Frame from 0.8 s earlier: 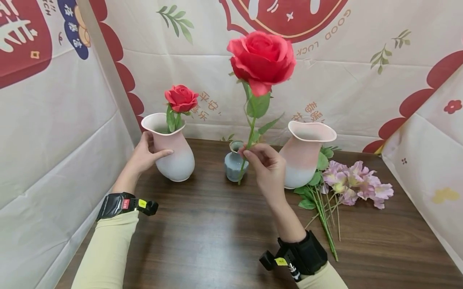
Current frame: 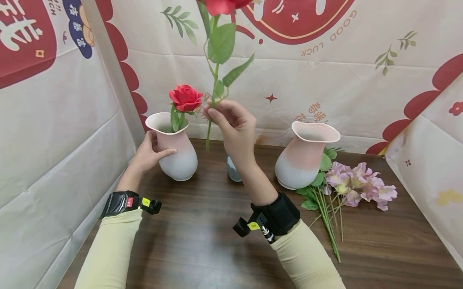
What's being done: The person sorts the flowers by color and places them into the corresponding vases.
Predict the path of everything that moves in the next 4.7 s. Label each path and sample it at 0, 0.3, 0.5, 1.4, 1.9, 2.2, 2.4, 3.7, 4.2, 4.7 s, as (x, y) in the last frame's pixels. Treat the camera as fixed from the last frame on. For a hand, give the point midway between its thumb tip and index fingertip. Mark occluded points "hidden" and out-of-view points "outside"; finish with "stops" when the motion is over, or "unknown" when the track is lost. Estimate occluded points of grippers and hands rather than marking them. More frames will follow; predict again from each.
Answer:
red rose with leafy stem: (221, 40) (209, 40) (199, 36) (168, 31) (162, 38) (157, 35) (165, 106) stops
right hand: (218, 110) (205, 101) (197, 92) (170, 64) (169, 71) (181, 80) (197, 84) (233, 98) (240, 104) (247, 112)

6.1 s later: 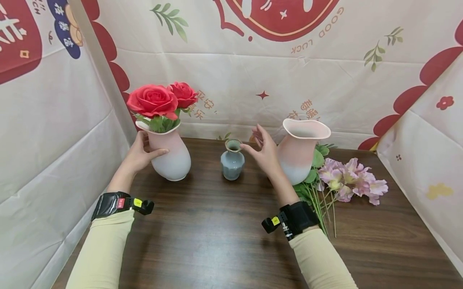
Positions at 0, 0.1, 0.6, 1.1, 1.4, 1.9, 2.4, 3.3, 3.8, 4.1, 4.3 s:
right hand: (256, 134) (258, 135) (262, 142) (267, 149) (269, 154) (276, 162) (287, 172) (316, 185) (321, 190) stops

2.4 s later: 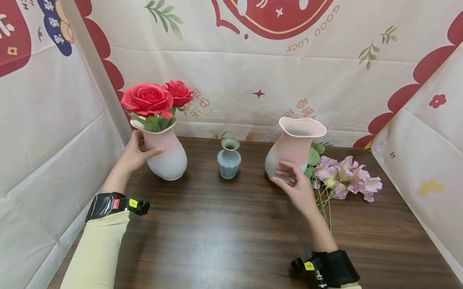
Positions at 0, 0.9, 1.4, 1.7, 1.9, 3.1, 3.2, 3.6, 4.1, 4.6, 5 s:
red rose with leafy stem: hidden (313, 159) (313, 159) (314, 159) (314, 159) (321, 142) (321, 140) (322, 117) (342, 112) (349, 108) (369, 111)
right hand: (284, 170) (312, 183) (317, 188) (316, 188) (317, 188) (327, 179) (328, 178) (332, 174) (342, 171) (343, 168) (346, 169)

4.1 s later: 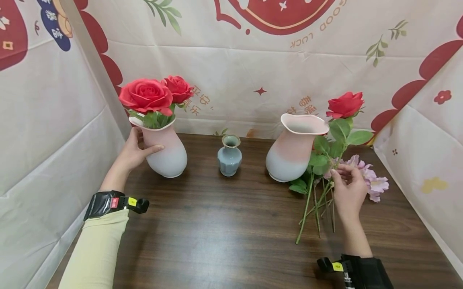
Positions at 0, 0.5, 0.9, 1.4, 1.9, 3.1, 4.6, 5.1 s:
red rose with leafy stem: (345, 108) (353, 104) (373, 108) (376, 119) (360, 126) (302, 134) (283, 136) (259, 119)
right hand: (343, 169) (345, 166) (348, 168) (341, 168) (325, 165) (288, 160) (213, 121) (193, 109)

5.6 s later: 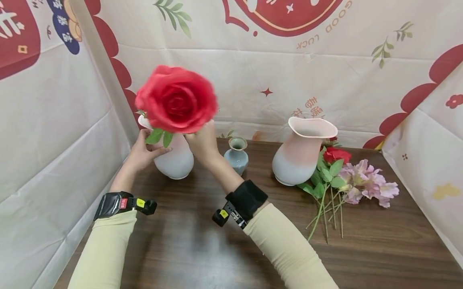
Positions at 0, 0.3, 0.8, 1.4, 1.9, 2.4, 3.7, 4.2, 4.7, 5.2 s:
red rose with leafy stem: (176, 101) (146, 109) (150, 89) (168, 117) (166, 108) stops
right hand: (191, 121) (176, 120) (175, 122) (185, 120) (180, 123) (204, 136) (310, 181) (337, 186) (335, 189) (335, 194)

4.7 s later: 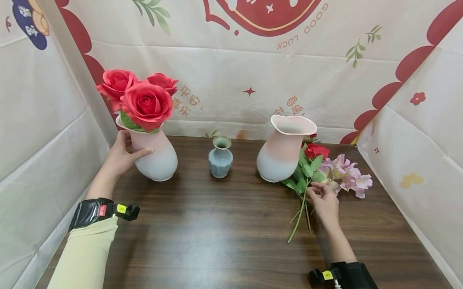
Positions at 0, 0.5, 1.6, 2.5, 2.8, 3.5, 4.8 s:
red rose with leafy stem: (316, 153) (316, 153) (315, 145) (321, 137) (321, 140) (322, 143) (317, 153)
right hand: (317, 185) (316, 189) (313, 195) (315, 191) (315, 192) (316, 195) (324, 187)

